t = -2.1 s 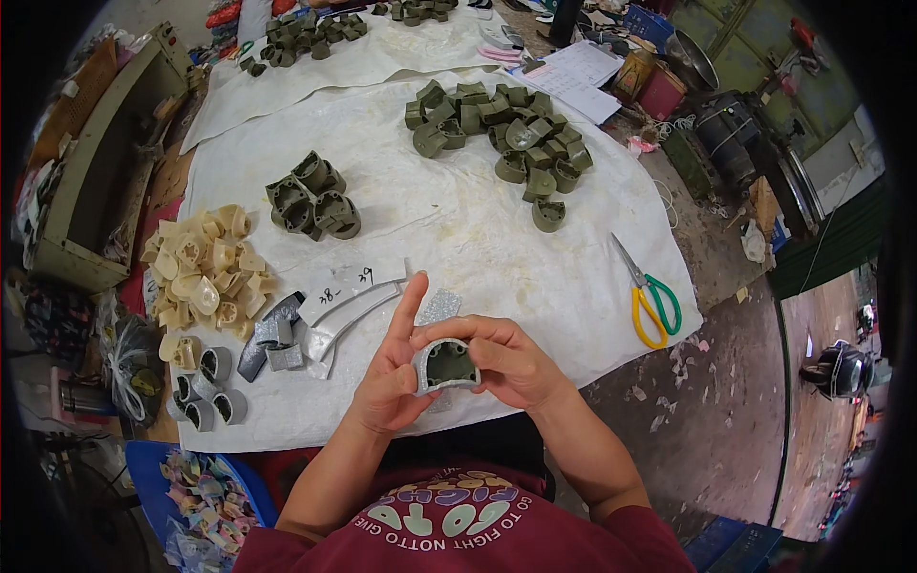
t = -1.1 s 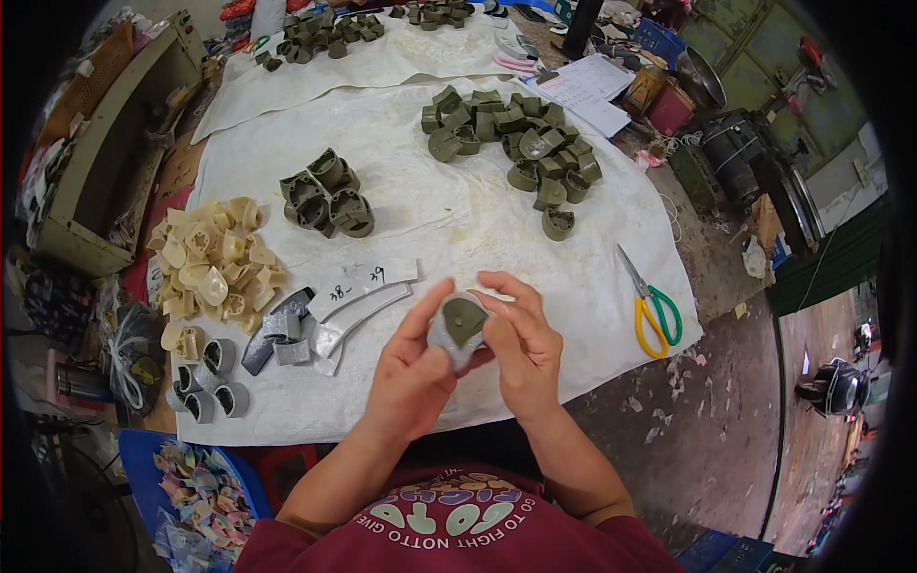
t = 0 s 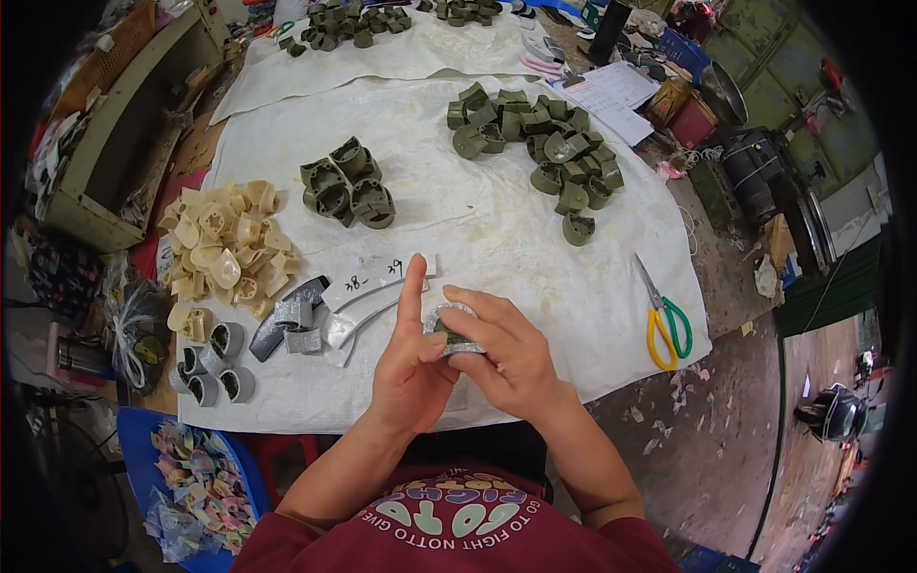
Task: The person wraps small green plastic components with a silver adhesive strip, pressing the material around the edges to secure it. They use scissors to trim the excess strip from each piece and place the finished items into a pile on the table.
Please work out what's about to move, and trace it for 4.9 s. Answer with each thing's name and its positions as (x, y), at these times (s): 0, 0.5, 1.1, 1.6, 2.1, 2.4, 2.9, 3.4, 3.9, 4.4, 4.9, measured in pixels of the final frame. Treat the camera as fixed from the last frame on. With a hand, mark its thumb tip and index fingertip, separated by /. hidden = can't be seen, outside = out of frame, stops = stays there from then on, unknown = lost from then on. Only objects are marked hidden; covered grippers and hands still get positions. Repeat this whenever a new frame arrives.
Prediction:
silver-wrapped green plastic heel piece: (454, 332) (445, 342) (318, 388) (274, 381) (266, 380) stops
silver glitter adhesive strip: (462, 323) (462, 323) (462, 323) (458, 346) (421, 371) (483, 356) (485, 332) (500, 318) (496, 351) (503, 345) (462, 324)
left hand: (433, 345)/(420, 268) (439, 311)/(441, 270) (316, 382)/(321, 372) (283, 385)/(269, 358) (423, 368)/(432, 343) (472, 377)/(479, 329) (476, 331)/(482, 316) (490, 335)/(506, 316) (493, 341)/(507, 323) (504, 334)/(513, 329) (441, 285)/(447, 289)
right hand: (454, 361)/(454, 301) (460, 332)/(443, 301) (431, 355)/(421, 338) (456, 411)/(458, 384) (450, 426)/(453, 417) (485, 351)/(486, 356) (526, 330)/(521, 325) (516, 322)/(511, 327) (516, 331)/(514, 338) (511, 339)/(513, 342) (496, 384)/(498, 383)

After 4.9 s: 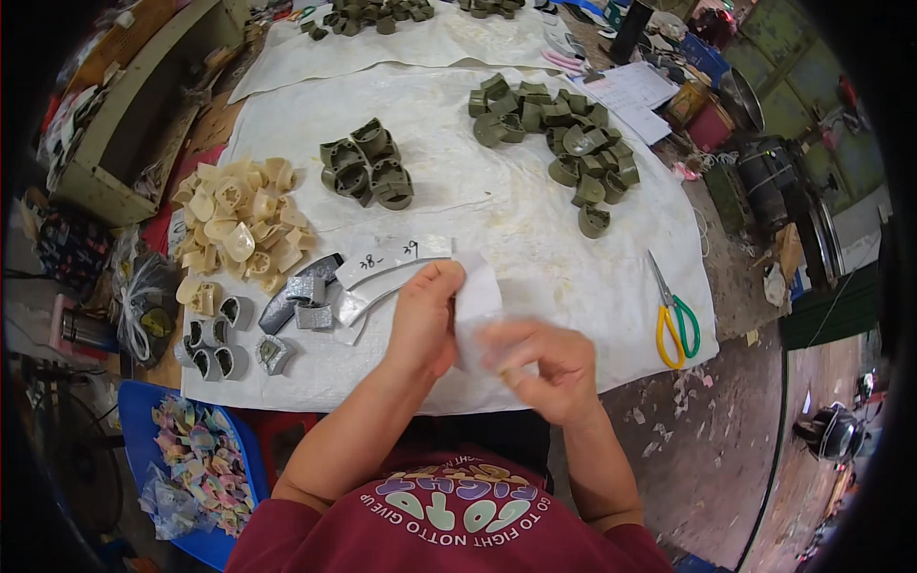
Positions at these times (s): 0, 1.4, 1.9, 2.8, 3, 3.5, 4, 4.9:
silver glitter adhesive strip: (476, 308) (450, 215) (540, 310) (612, 385) (618, 345) (653, 358) (646, 373) (642, 368)
green plastic heel piece: (593, 221) (593, 221) (593, 221) (593, 221) (593, 221) (575, 184) (491, 225) (358, 213)
left hand: (457, 267)/(463, 271) (438, 174)/(454, 182) (547, 278)/(559, 267) (616, 362)/(622, 282) (615, 271)/(605, 243) (570, 181)/(565, 178) (461, 221)/(496, 195) (363, 235)/(352, 191)
right hand: (508, 367)/(510, 366) (597, 467)/(602, 462) (615, 434)/(615, 423) (600, 382)/(609, 342) (615, 371)/(620, 351) (651, 366)/(647, 348) (658, 369)/(648, 362) (653, 371)/(642, 356)

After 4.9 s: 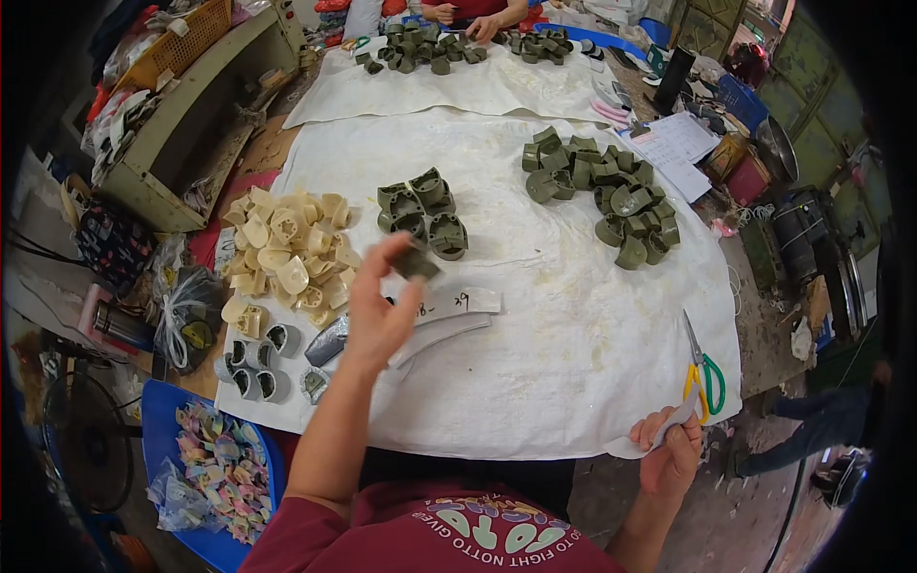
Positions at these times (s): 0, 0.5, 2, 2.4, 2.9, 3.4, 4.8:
silver glitter adhesive strip: (666, 427) (661, 420) (611, 391) (549, 397) (543, 374) (546, 377) (613, 371)
green plastic heel piece: (415, 264) (378, 253) stops
green plastic heel piece: (540, 186) (540, 186) (525, 340) (515, 357) (524, 350) (525, 350) (555, 369)
left hand: (418, 284)/(411, 241) (363, 260)/(363, 233) (503, 320)/(523, 311) (504, 355)/(507, 314) (505, 346)/(514, 315) (528, 364)/(520, 311) (555, 418)/(536, 336)
right hand: (676, 430)/(667, 415) (670, 427)/(663, 411) (611, 398)/(611, 384) (553, 391)/(549, 364) (553, 371)/(564, 321) (554, 372)/(565, 321) (586, 370)/(582, 358)

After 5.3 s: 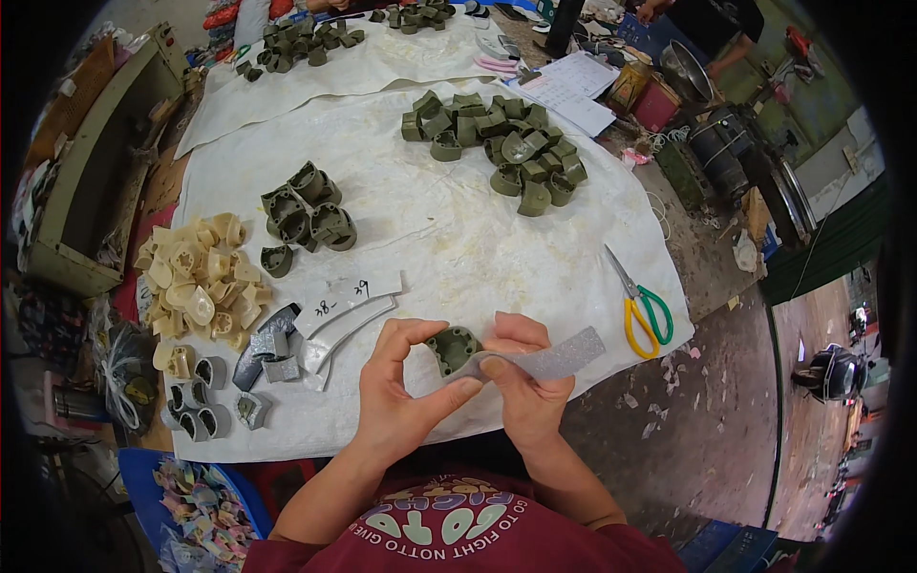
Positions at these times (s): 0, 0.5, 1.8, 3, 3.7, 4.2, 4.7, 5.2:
silver glitter adhesive strip: (527, 361) (523, 344) (464, 356) (444, 357) (444, 322) (459, 348) (451, 349) (442, 341)
green plastic heel piece: (454, 350) (469, 358) (451, 364) (452, 359) (439, 315) (465, 342) (455, 341) (451, 338)
left hand: (471, 386)/(446, 332) (477, 395)/(447, 322) (452, 393)/(455, 334) (442, 371)/(443, 320) (444, 340)/(444, 296) (471, 368)/(464, 299) (472, 370)/(458, 300) (464, 373)/(419, 279)
right hand: (487, 357)/(494, 338) (494, 355)/(489, 343) (461, 388)/(469, 371) (461, 371)/(456, 327) (470, 331)/(464, 296) (492, 306)/(450, 299) (460, 323)/(445, 304) (472, 326)/(444, 302)

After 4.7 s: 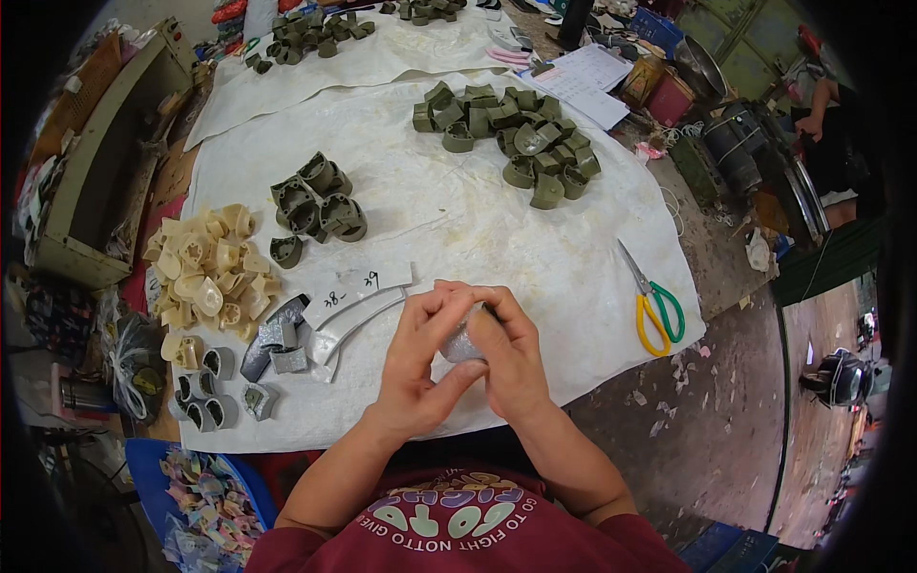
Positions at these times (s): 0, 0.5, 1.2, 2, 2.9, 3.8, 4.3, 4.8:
silver glitter adhesive strip: (461, 342) (453, 334) (447, 335) (445, 348) (480, 342) (456, 367) (448, 348) hidden
green plastic heel piece: (466, 335) (461, 331) (453, 332) (465, 344) (462, 324) (452, 354) (439, 335) (428, 327)
left hand: (482, 364)/(469, 293) (474, 367)/(430, 271) (463, 363)/(416, 271) (446, 365)/(416, 272) (471, 347)/(439, 283) (428, 367)/(426, 281) (420, 349)/(411, 272) (402, 314)/(422, 282)
right hand: (471, 317)/(456, 297) (484, 320)/(456, 295) (472, 318)/(446, 292) (482, 329)/(448, 295) (464, 317)/(459, 286) (430, 385)/(417, 319) (445, 350)/(438, 288) (439, 321)/(419, 294)

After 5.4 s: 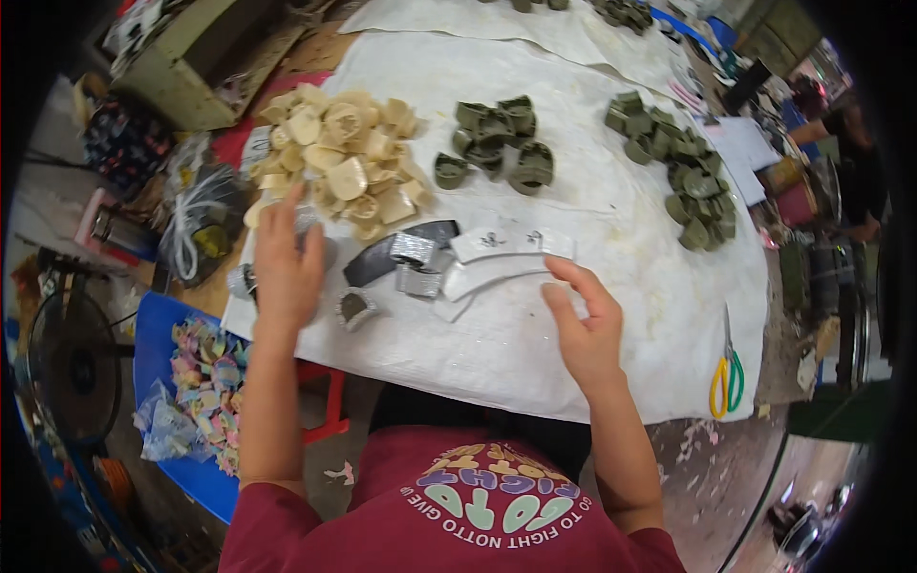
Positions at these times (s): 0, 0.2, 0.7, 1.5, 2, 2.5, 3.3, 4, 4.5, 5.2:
green plastic heel piece: (305, 223) (305, 238) (319, 245) (346, 259) stops
stack of curved white-backed strips marked 38-39: (513, 241) (513, 241) (528, 266) (624, 318) (628, 336) (583, 275) (623, 318) (588, 343) (559, 332) (573, 335)
left hand: (321, 233)/(310, 195) (309, 244)/(302, 203) (443, 234)/(440, 175) (582, 349)/(617, 311) (595, 385)/(625, 346) (586, 288)/(588, 252) (585, 355)/(616, 298) (579, 301)/(589, 300) (529, 337)/(521, 289) (564, 348)/(566, 343)
right hand: (547, 290)/(549, 267) (540, 288)/(541, 263) (564, 268)/(545, 234) (621, 332)/(610, 330) (653, 335)/(639, 336) (617, 360)/(604, 359) (634, 324)/(625, 330) (668, 371)/(659, 373) (590, 532)/(594, 532) (598, 450)/(593, 434)

